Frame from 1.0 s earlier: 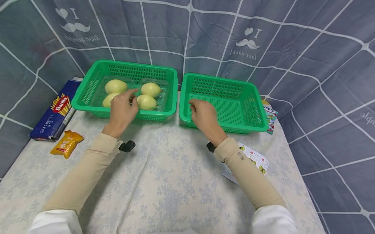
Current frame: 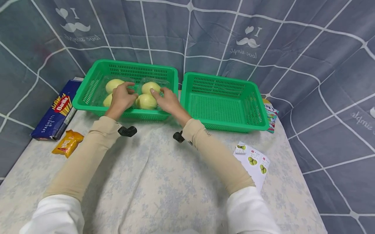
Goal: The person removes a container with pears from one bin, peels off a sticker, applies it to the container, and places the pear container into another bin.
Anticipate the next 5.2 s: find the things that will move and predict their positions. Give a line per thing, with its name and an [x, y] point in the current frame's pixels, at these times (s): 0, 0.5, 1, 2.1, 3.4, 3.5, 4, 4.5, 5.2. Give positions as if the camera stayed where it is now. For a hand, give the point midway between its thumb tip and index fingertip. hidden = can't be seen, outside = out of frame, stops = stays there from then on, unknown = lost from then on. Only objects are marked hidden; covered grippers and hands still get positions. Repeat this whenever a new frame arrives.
left hand: [133, 88] [137, 87] [140, 86] [141, 88] [132, 88] stops
right hand: [154, 89] [158, 86] [157, 88] [155, 89] [162, 89] [162, 89] [164, 88] [165, 87] [169, 86]

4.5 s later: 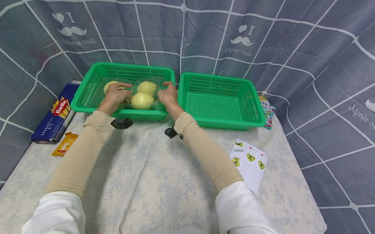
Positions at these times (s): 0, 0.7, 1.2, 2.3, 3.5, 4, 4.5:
clear plastic container of two pears: [145, 94] [146, 93] [149, 92] [152, 88] [155, 101] [156, 111] [157, 121]
left hand: [128, 89] [128, 88] [131, 88] [133, 83] [133, 94] [133, 104] [134, 114]
right hand: [161, 87] [165, 86] [165, 85] [169, 79] [175, 91] [177, 100] [178, 112]

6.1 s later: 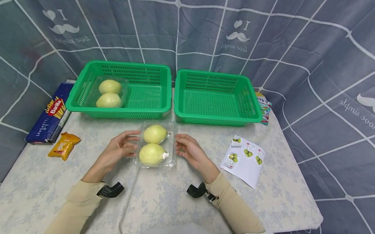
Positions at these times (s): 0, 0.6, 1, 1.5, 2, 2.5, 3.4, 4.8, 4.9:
white sticker with a pear picture: [231, 161] [231, 161] [231, 161] [231, 161] [229, 161] [229, 161] [192, 134] [160, 144] [160, 144]
left hand: [137, 139] [137, 140] [138, 140] [138, 141] [138, 140] [138, 141] [136, 136] [149, 135] [148, 136]
right hand: [174, 138] [184, 138] [214, 143] [231, 153] [232, 157] [232, 155] [201, 133] [167, 140] [166, 140]

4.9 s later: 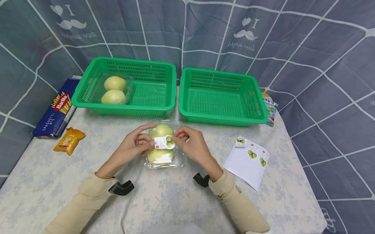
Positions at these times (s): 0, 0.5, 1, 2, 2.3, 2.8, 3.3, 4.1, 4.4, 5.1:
left hand: [152, 134] [153, 135] [153, 133] [155, 136] [154, 133] [159, 141] [149, 144] [142, 137] stops
right hand: [170, 139] [169, 137] [169, 136] [169, 138] [171, 136] [165, 141] [172, 143] [181, 136] [181, 138] [183, 138]

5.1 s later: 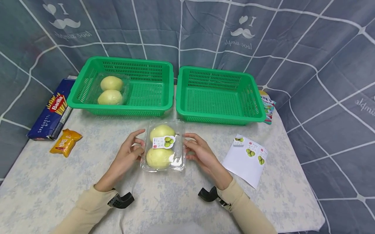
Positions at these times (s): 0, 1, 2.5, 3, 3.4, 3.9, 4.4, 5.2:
clear plastic container of two pears: [163, 146] [172, 125] [201, 84] [204, 92] [204, 97] [203, 97] [200, 96] [199, 96]
white sticker with a pear picture: [163, 142] [172, 122] [203, 80] [203, 88] [203, 94] [203, 95] [200, 93] [199, 93]
left hand: [141, 138] [148, 117] [186, 77] [192, 86] [195, 92] [197, 93] [197, 103] [173, 80]
right hand: [181, 138] [191, 125] [214, 84] [213, 89] [213, 96] [209, 98] [208, 96] [205, 92]

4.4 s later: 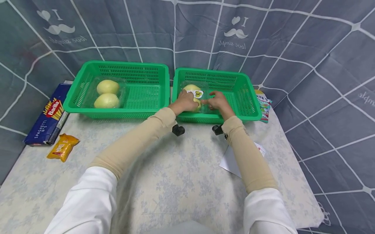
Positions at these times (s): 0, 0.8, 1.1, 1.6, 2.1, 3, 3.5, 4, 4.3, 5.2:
clear plastic container of two pears: [108, 94] [108, 94] [108, 94] [108, 93] [117, 93] [130, 93] [130, 93] [133, 86] [137, 83] [150, 102]
left hand: [193, 104] [168, 82] [128, 78] [89, 84] [102, 85] [105, 89] [107, 90] [110, 78] [114, 74] [126, 91]
right hand: [204, 97] [201, 93] [195, 91] [174, 90] [151, 94] [142, 93] [142, 93] [148, 86] [151, 77] [172, 98]

